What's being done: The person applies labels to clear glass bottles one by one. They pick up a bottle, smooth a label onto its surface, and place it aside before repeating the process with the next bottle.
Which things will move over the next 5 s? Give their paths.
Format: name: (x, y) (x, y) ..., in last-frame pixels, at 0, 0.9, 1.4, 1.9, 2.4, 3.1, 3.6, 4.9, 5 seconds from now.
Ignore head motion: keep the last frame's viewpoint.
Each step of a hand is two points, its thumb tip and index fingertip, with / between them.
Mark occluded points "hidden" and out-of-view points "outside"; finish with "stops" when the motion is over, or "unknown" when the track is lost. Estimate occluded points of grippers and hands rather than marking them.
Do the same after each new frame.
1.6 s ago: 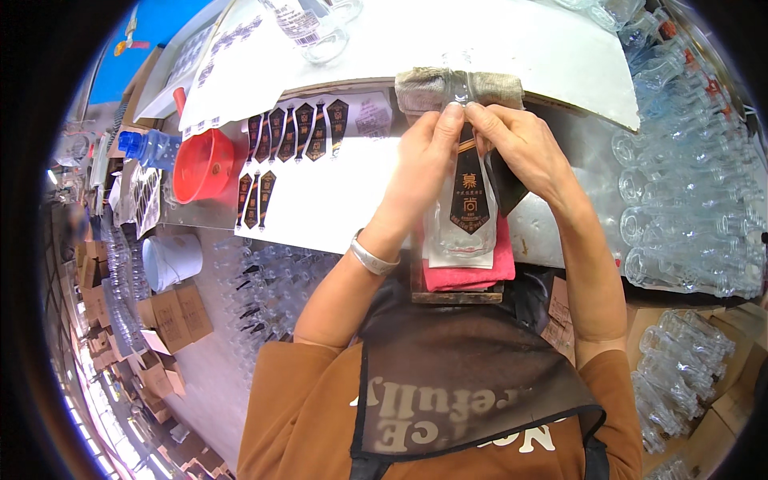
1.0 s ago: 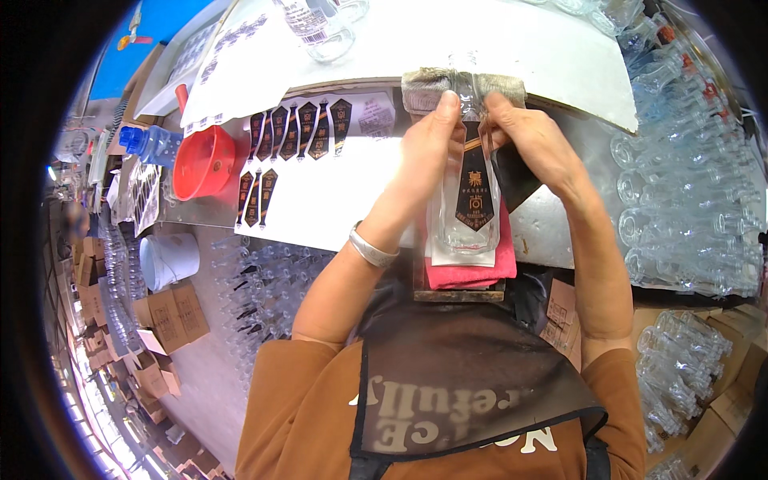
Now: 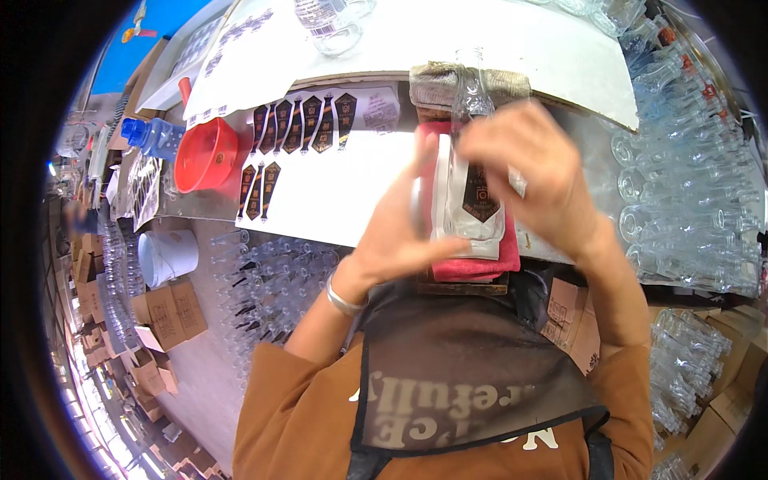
black square scraper: (470, 146) (503, 235) (505, 182) (481, 134) (524, 92) (495, 127) (500, 105) hidden hidden
left hand: (465, 244)/(420, 129) (452, 245)/(432, 158) (468, 246)/(436, 153) (467, 245)/(437, 151) (463, 249)/(432, 150) (466, 249)/(431, 151) (463, 250)/(432, 154) (474, 238)/(448, 159) (471, 239)/(449, 164)
right hand: (490, 165)/(474, 151) (504, 239)/(486, 231) (532, 199)/(518, 175) (499, 131)/(487, 110) (529, 104)/(521, 84) (523, 147)/(498, 125) (516, 81)/(502, 56) (509, 224)/(508, 196) (507, 229)/(509, 198)

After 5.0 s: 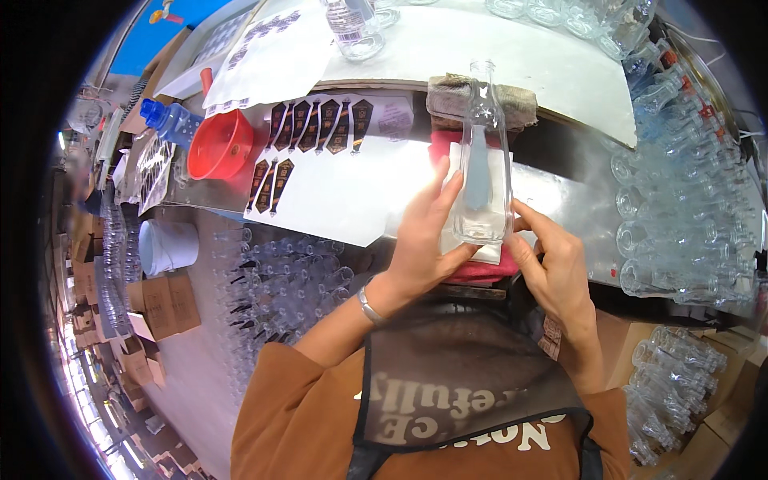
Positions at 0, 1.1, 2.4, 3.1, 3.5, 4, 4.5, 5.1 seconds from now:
black square scraper: hidden hidden hidden (513, 258) (518, 254) (516, 255) (544, 216) (538, 184)
clear barcode label: (395, 120) (369, 219) (487, 175) stops
left hand: (474, 245)/(459, 170) (369, 249)/(373, 230) (468, 186)/(478, 141) (476, 195)/(483, 148) stops
right hand: (510, 234)/(513, 206) (494, 244)/(514, 190) (513, 201)/(507, 172) (494, 194)/(500, 160) (497, 190)/(501, 158) (494, 189)/(500, 159) (551, 162)/(534, 159) (550, 168)/(540, 151)

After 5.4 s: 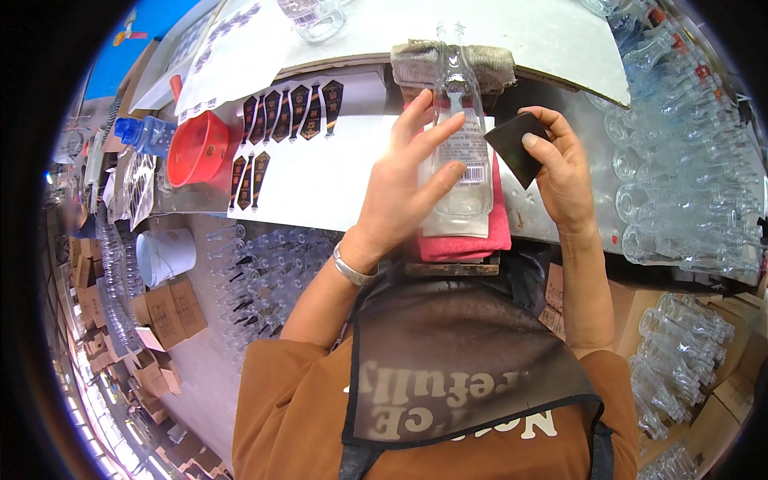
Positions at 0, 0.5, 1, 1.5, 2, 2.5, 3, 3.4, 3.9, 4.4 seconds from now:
clear glass bottle with black tie label: (460, 132) (464, 132) (475, 132) (459, 130) (455, 134) (465, 131) (457, 133) (476, 142) outside outside
black square scraper: (516, 148) (507, 88) (437, 131) (425, 205) (513, 101) (460, 96) (533, 70) (529, 134) outside outside
clear barcode label: (466, 149) (469, 147) (486, 161) (459, 144) (455, 149) (470, 147) (461, 150) (480, 183) outside outside
left hand: (462, 169)/(461, 117) (459, 214)/(423, 118) (470, 219)/(413, 134) (444, 217)/(400, 139) (443, 218)/(405, 140) (454, 220)/(395, 141) (446, 169)/(408, 106) (489, 158)/(449, 98) (386, 157)/(365, 112) (366, 159)/(358, 125)
right hand: (525, 136)/(517, 113) (512, 88)/(501, 57) (463, 132)/(451, 114) (474, 181)/(466, 168) (515, 126)/(513, 98) (472, 136)/(461, 121) (555, 52)/(537, 32) (470, 67)/(470, 49) unknown

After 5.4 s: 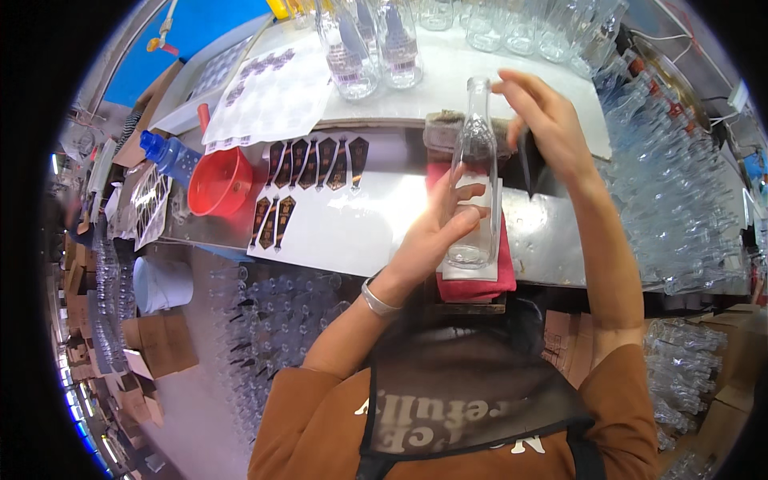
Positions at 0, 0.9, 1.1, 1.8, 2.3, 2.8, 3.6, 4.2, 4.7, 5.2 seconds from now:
clear glass bottle: (474, 180) (472, 198) stops
black square scraper: (529, 162) (530, 286) (534, 285) hidden hidden hidden hidden (515, 284) stops
black tie-shaped label: (358, 157) (358, 157) (358, 170) (339, 242) (384, 198) (482, 202) stops
left hand: (473, 210)/(459, 165) (402, 213)/(380, 178) (386, 231)/(362, 193) (367, 284)/(359, 248) (382, 218)/(388, 201) (478, 260)/(482, 242) (478, 207)/(479, 156) (472, 199)/(461, 147) (466, 225)/(449, 177) (465, 226)/(449, 177)
right hand: (506, 94)/(497, 84) (524, 237)/(517, 216) (532, 232)/(525, 214) (495, 272)/(505, 215) (493, 267)/(503, 213) (492, 268)/(501, 213) (499, 244)/(495, 216) (492, 222)/(491, 204) stops

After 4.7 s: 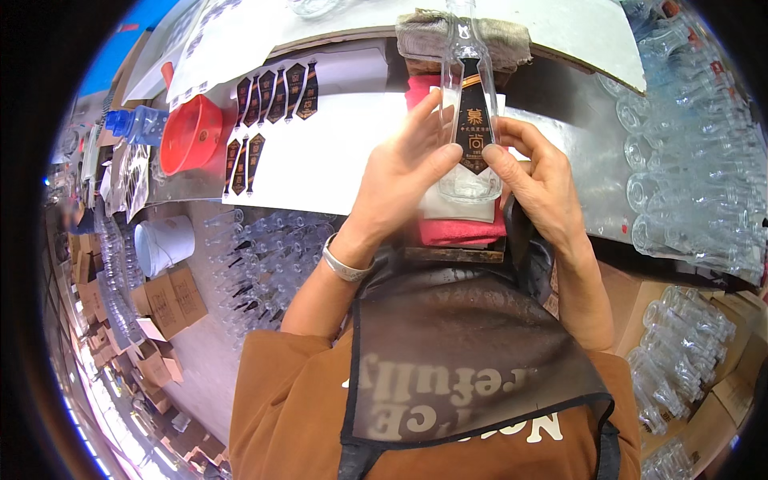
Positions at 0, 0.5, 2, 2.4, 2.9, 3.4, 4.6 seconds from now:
black square scraper: (518, 230) (519, 230) (525, 137) (566, 116) (511, 41) (536, 78) (547, 161)
left hand: (458, 152)/(437, 93) (456, 153)/(437, 93) (475, 71)/(452, 53) (478, 73)/(452, 55) (479, 73)/(453, 56) (460, 49)/(463, 69) (460, 43)/(473, 67)
right hand: (485, 152)/(491, 128) (488, 151)/(491, 129) (476, 55)/(485, 81) (567, 65)/(539, 73) (516, 31)/(505, 8) (534, 35)/(514, 25) (531, 91)/(508, 64)

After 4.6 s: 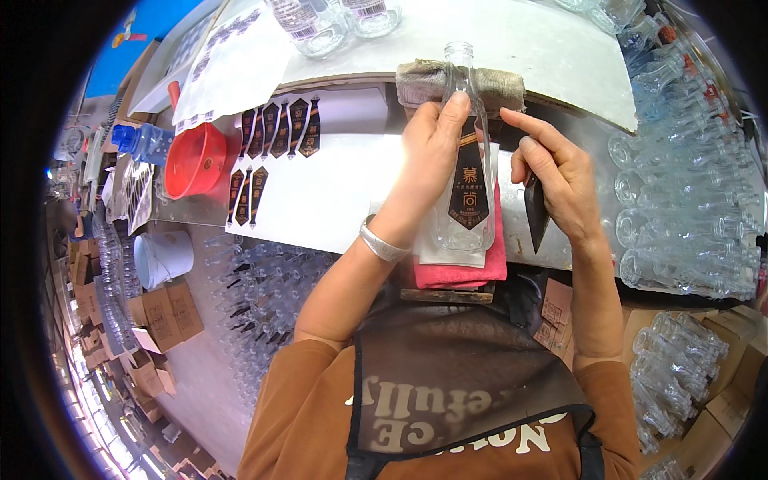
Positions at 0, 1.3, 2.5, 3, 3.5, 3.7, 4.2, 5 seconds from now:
black square scraper: (535, 210) (460, 182) (488, 225) (538, 192) (509, 200) (508, 198) (517, 215) (509, 254)
left hand: (456, 93)/(468, 114) (432, 88)/(474, 109) (457, 208)/(414, 125) (466, 200)/(418, 137) (462, 184)/(429, 130) (466, 185)/(432, 129) (448, 175)/(426, 128) (446, 178)/(426, 132)
right hand: (523, 142)/(502, 113) (496, 190)/(469, 175) (529, 244)/(510, 229) (557, 131)/(519, 151) (472, 128)/(478, 130) (470, 128)/(480, 132) (487, 152)/(482, 149) (492, 198)/(482, 179)

